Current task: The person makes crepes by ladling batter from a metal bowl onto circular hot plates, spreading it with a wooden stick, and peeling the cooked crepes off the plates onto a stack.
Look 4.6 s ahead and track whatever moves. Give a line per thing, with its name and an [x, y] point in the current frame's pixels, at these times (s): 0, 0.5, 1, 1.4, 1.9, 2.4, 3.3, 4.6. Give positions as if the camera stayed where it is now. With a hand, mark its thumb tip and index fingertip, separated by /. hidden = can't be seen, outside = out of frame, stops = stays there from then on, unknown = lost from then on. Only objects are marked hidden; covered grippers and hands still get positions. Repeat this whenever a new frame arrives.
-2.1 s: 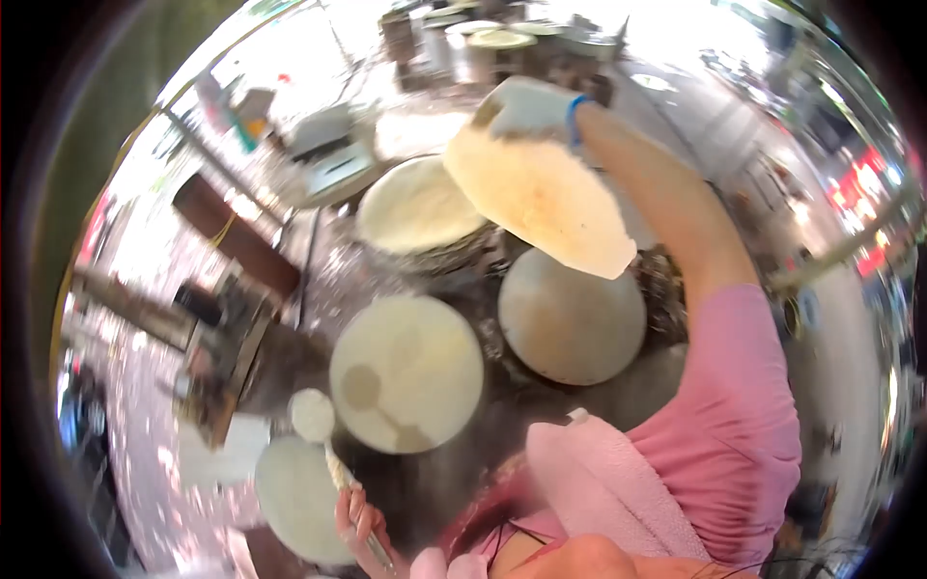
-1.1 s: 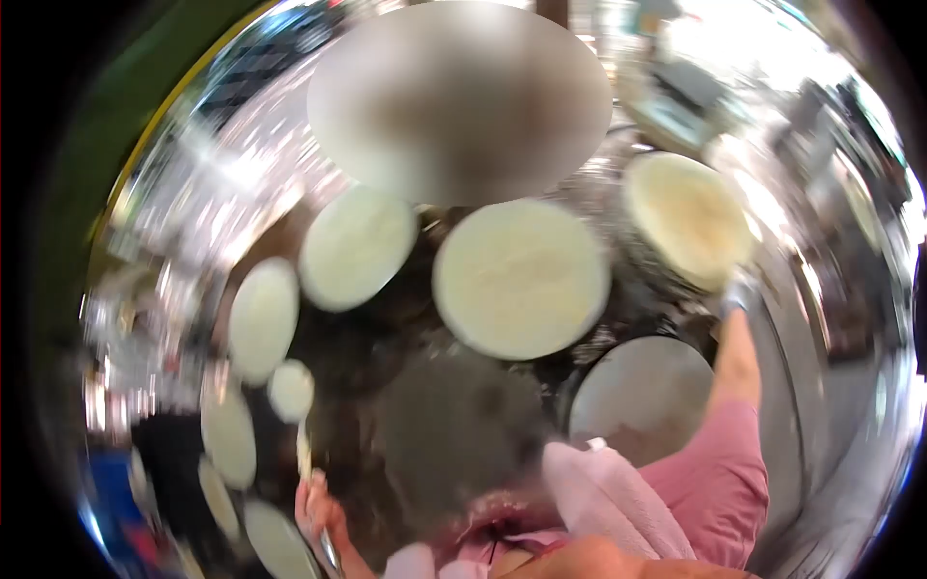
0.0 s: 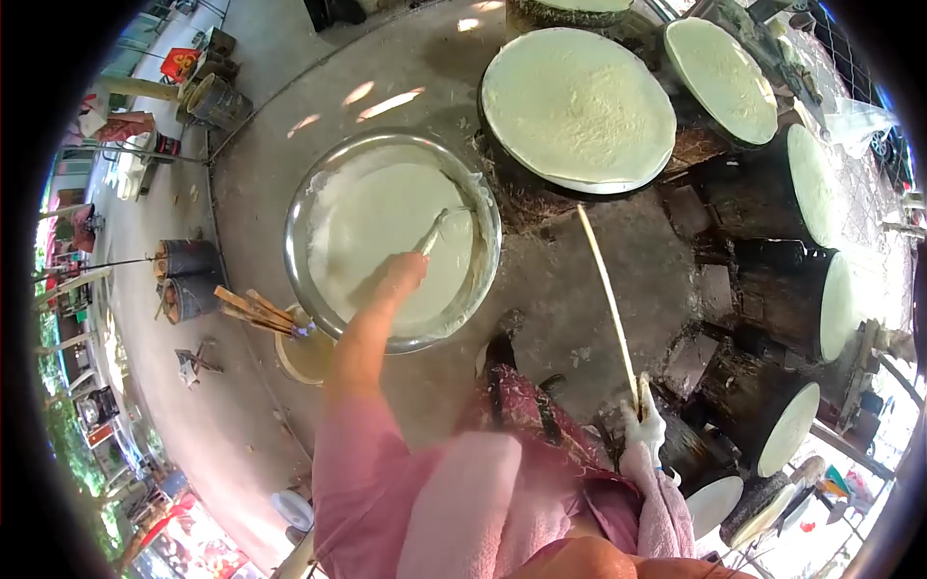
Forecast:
metal ladle: [432, 239] [457, 354] [408, 368] [713, 422] [710, 559] [695, 545] [764, 472] [762, 482]
long flat wooden stick: [611, 307] [507, 393] [663, 382] [708, 445] [628, 563] [658, 562] [700, 544] [697, 543]
left hand: [426, 263]/[418, 269] [446, 366]/[460, 375] [396, 381]/[428, 387] [684, 439]/[665, 452] [710, 555]/[698, 557] [689, 544]/[687, 539] [746, 454]/[753, 463] [751, 486]/[748, 482]
right hand: [625, 406]/[646, 380] [551, 455]/[552, 437] [631, 463]/[642, 443] [652, 495]/[663, 484] [596, 559]/[594, 559] [641, 556]/[630, 556] [685, 541]/[680, 535] [668, 557]/[669, 553]

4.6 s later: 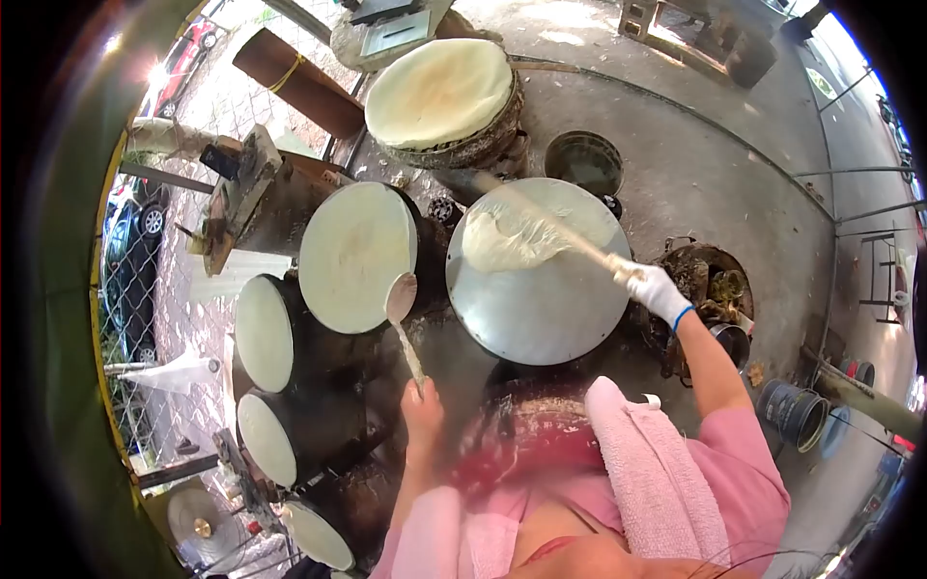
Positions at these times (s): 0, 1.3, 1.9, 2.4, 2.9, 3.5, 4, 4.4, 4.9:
metal ladle: [408, 347] [488, 379] [363, 392] [405, 408] [444, 416] [454, 406] [535, 291] [524, 311] [460, 329]
long flat wooden stick: [562, 234] [591, 323] [532, 345] [564, 355] [597, 347] [629, 311] [622, 346] [579, 347] [602, 366]
left hand: [429, 381]/[432, 388] [479, 411]/[472, 409] [376, 425]/[378, 426] [423, 442]/[425, 443] [461, 448]/[464, 451] [469, 442]/[472, 444] [551, 289]/[546, 296] [530, 325]/[528, 334] [430, 355]/[447, 368]
right hand: [616, 282]/[611, 268] [601, 388]/[591, 382] [525, 377]/[520, 382] [567, 389]/[571, 397] [616, 381]/[625, 360] [630, 358]/[639, 332] [633, 400]/[632, 381] [582, 402]/[577, 389] [608, 412]/[604, 392]

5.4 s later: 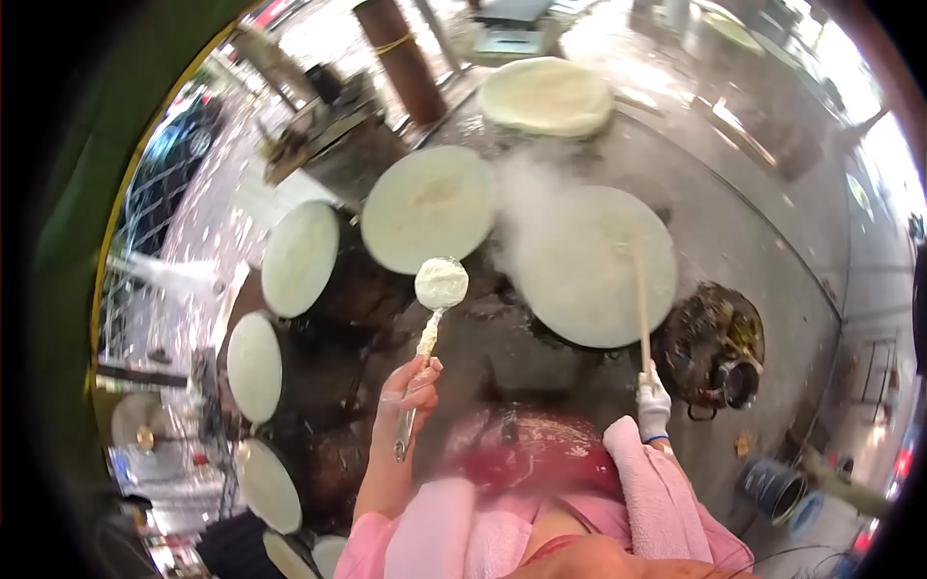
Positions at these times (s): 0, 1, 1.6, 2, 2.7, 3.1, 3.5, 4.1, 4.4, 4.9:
metal ladle: [429, 336] [268, 314] [257, 291] [270, 250] [293, 212] [286, 232] [284, 255] [265, 259] [257, 262] [258, 278]
long flat wooden stick: [643, 318] [332, 235] [457, 127] [483, 136] [468, 153] [461, 154] [443, 139] [389, 134] [360, 112] outside
thin round crepe: [430, 208] [430, 208] [430, 208] [430, 208] [430, 208] [430, 208] [423, 203] [409, 204] [378, 185] [504, 60]
left hand: [413, 358]/[435, 364] [261, 340]/[273, 334] [249, 312]/[257, 310] [277, 256]/[289, 252] [307, 228]/[318, 227] [297, 241]/[307, 239] [275, 273]/[280, 268] [255, 277]/[264, 277] [249, 277]/[259, 280] [252, 298]/[261, 297]
right hand: [643, 376]/[650, 365] [358, 259]/[363, 219] [467, 189]/[486, 167] [483, 192]/[499, 180] [474, 202]/[497, 185] [463, 201]/[474, 189] [447, 180]/[459, 173] [419, 196]/[425, 174] [365, 175]/[369, 153] [448, 6]/outside

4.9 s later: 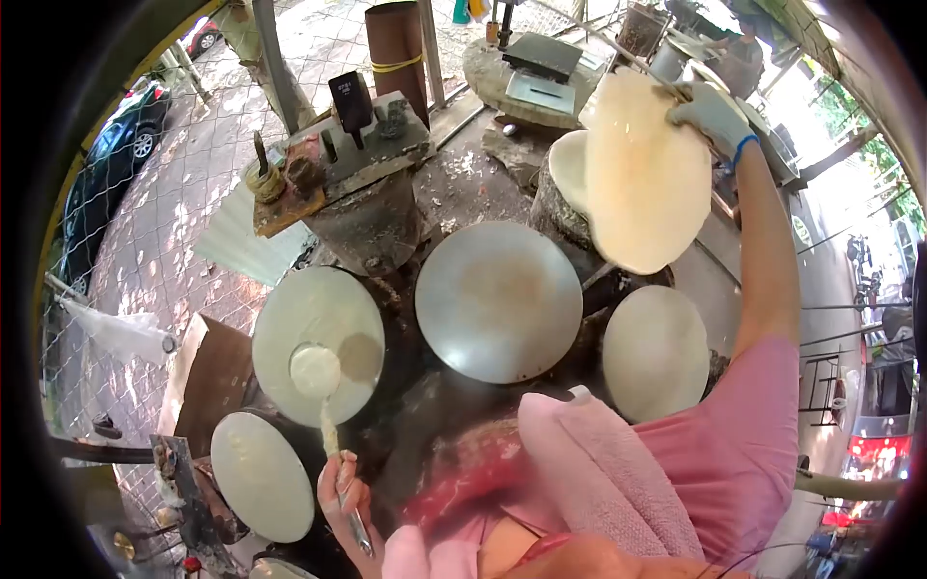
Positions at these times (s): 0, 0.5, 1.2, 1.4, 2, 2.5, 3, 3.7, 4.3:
metal ladle: [327, 427] [382, 505] outside outside outside outside outside outside outside
long flat wooden stick: [637, 62] [560, 199] [425, 544] outside outside outside outside outside outside
thin round crepe: [647, 171] [608, 182] [608, 182] hidden hidden hidden hidden hidden hidden
left hand: [325, 458]/[345, 457] [386, 547]/[406, 531] outside outside outside outside outside outside outside
right hand: [675, 119]/[666, 98] [602, 205]/[594, 193] [507, 531]/[485, 522] outside outside unknown

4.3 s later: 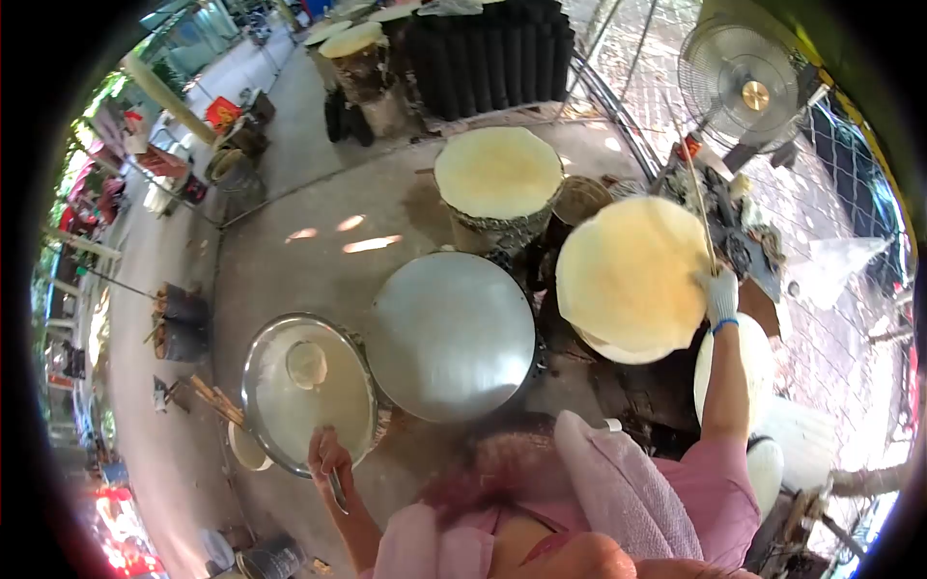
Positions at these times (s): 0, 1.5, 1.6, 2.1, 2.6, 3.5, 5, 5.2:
metal ladle: [316, 408] [296, 478] [292, 466] [327, 381] [348, 468] [246, 423] [346, 362] [334, 373]
long flat wooden stick: [698, 203] [443, 229] [430, 256] [417, 408] [395, 483] [470, 410] [474, 326] [455, 328]
thin round crepe: [634, 278] [500, 172] stops
left hand: [313, 433]/[318, 430] [305, 489]/[322, 485] [304, 483]/[319, 482] [330, 405]/[331, 408] [349, 478]/[356, 482] [246, 437]/[262, 445] [353, 397]/[353, 395] [343, 410]/[342, 418]
right hand: [697, 274]/[701, 262] [488, 254]/[486, 234] [475, 301]/[470, 279] [448, 482]/[457, 460] [443, 532]/[448, 516] [479, 492]/[496, 471] [498, 383]/[507, 372] [477, 384]/[479, 385]

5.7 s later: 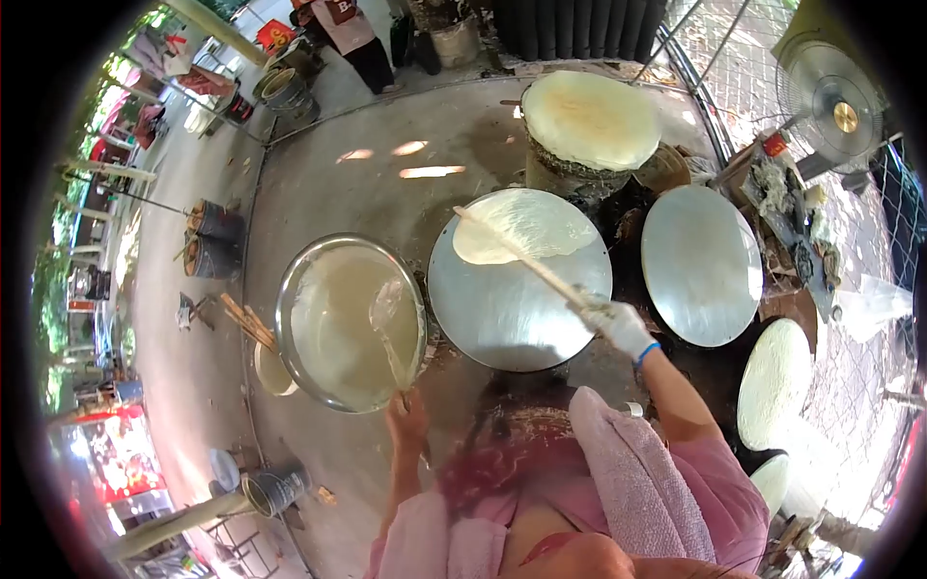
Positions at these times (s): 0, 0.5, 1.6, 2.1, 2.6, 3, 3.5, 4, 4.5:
metal ladle: [392, 355] [403, 377] [421, 325] [476, 380] [342, 401] [349, 442] [396, 462] [408, 460] [416, 454]
long flat wooden stick: [530, 263] [546, 233] [562, 267] [580, 332] [459, 336] [470, 351] [562, 353] [578, 291] [621, 292]
left hand: [411, 390]/[411, 399] [429, 408]/[430, 416] [433, 356]/[423, 361] [475, 431]/[467, 427] [364, 428]/[367, 430] [375, 465]/[372, 460] [423, 478]/[425, 482] [437, 477]/[437, 484] [443, 472]/[444, 478]
right hand: [588, 316]/[586, 310] [601, 273]/[593, 268] [608, 269]/[594, 258] [619, 348]/[609, 339] [466, 375]/[475, 376] [497, 400]/[512, 402] [588, 388]/[599, 386] [620, 335]/[628, 312] [622, 351]/[626, 335]

